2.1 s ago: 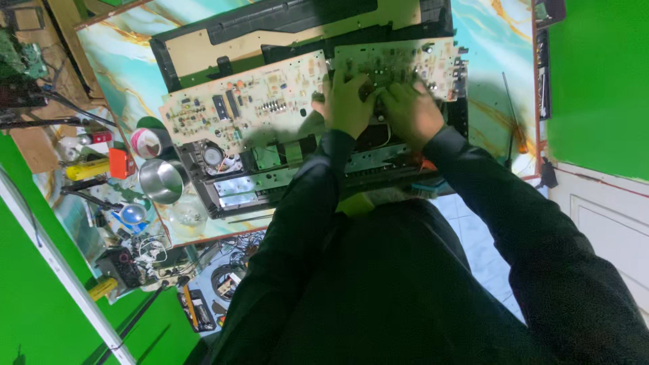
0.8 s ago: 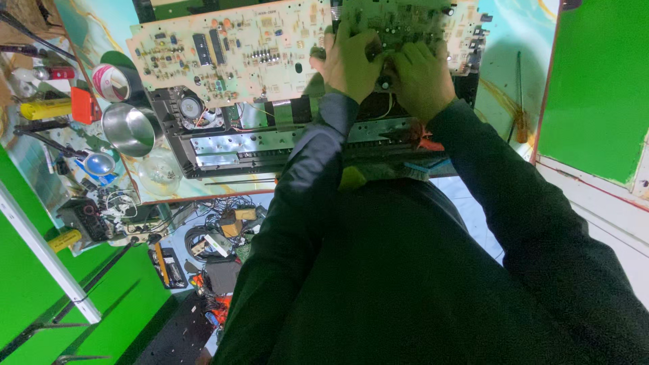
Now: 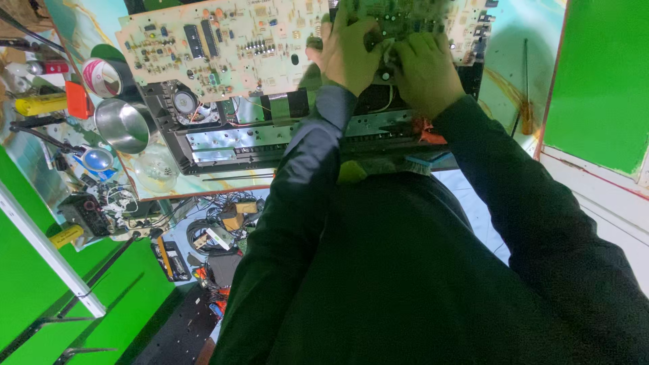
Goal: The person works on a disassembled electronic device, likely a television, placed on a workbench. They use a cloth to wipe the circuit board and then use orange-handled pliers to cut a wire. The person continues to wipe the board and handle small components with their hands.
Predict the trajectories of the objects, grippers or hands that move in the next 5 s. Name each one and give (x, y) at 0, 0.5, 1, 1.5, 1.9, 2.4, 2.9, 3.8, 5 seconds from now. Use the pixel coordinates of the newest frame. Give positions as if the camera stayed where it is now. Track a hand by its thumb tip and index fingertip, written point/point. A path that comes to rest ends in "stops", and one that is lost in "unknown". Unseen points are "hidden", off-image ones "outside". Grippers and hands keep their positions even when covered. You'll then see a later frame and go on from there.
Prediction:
left hand: (380, 48)/(374, 30) (379, 48)/(374, 27) (380, 49)/(373, 24) (378, 49)/(373, 25) (375, 49)/(370, 24) (375, 49)/(369, 22) (372, 49)/(368, 24) (383, 43)/(371, 24) (379, 45)/(363, 20)

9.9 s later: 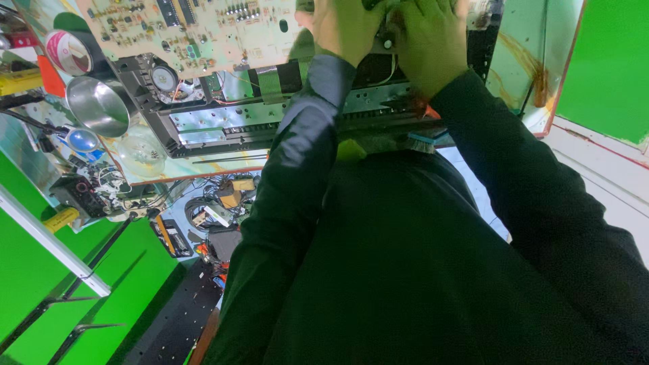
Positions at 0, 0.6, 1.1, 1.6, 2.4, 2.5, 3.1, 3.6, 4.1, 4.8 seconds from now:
small white wiping cloth: (391, 5) (393, 10) (391, 9) (391, 7) hidden hidden hidden hidden hidden (501, 29)
left hand: (377, 4)/outside (378, 9)/outside (380, 5)/outside (381, 8)/outside (379, 9)/outside (377, 9)/outside (358, 31)/(358, 22) (369, 104)/(365, 101) (423, 132)/(418, 124) (457, 66)/(444, 46)
right hand: (402, 30)/(401, 19) (400, 36)/(402, 22) (397, 42)/(402, 20) (401, 38)/(397, 17) (401, 28)/(394, 18) (402, 24)/(394, 17) (404, 53)/(410, 51) (421, 97)/(417, 93) (465, 117)/(461, 111) (479, 29)/(478, 19)

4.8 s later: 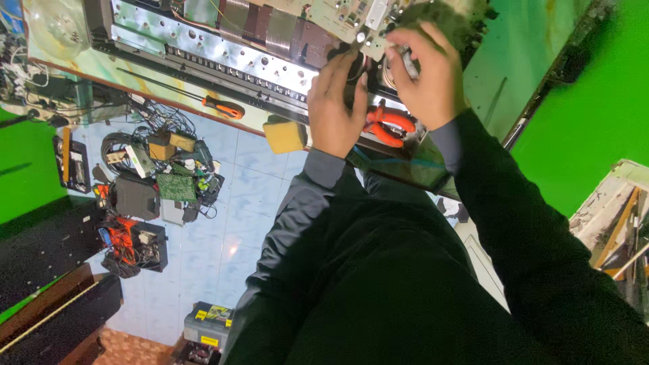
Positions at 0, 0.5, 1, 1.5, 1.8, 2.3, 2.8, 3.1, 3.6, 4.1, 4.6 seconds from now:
small white wiping cloth: (410, 64) (393, 46) hidden hidden hidden hidden hidden hidden hidden hidden hidden
left hand: (362, 80)/(354, 52) (370, 60)/(358, 39) (372, 64)/(362, 42) (356, 59)/(375, 34) (358, 35)/(379, 20) (354, 48)/(390, 20) (351, 46)/(387, 22) stops
right hand: (392, 54)/(392, 42) (384, 42)/(384, 29) (389, 44)/(392, 35) (395, 39)/(404, 36) (394, 47)/(403, 46) (397, 46)/(402, 36) (395, 56)/(406, 31) (396, 55)/(409, 36) (389, 54)/(397, 35) (391, 55)/(398, 32) (401, 52)/(408, 38)

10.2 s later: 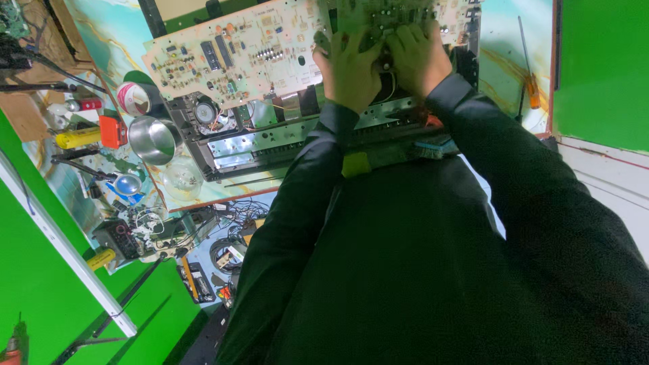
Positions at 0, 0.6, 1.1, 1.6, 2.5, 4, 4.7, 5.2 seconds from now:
smaller beige circuit board with jacks: (402, 13) (402, 13) (402, 13) (402, 13) (402, 13) (402, 13) (402, 13) (402, 43)
left hand: (370, 71)/(377, 46) (365, 70)/(377, 43) (370, 68)/(381, 41) (335, 64)/(364, 34) (357, 95)/(367, 109) (367, 6)/outside (384, 90)/(382, 93) (375, 83)/(390, 90)
right hand: (397, 60)/(396, 38) (395, 58)/(395, 47) (401, 52)/(405, 44) (395, 80)/(394, 77) (427, 107)/(430, 103) (403, 51)/(420, 55) (420, 82)/(422, 87) (417, 72)/(420, 87)

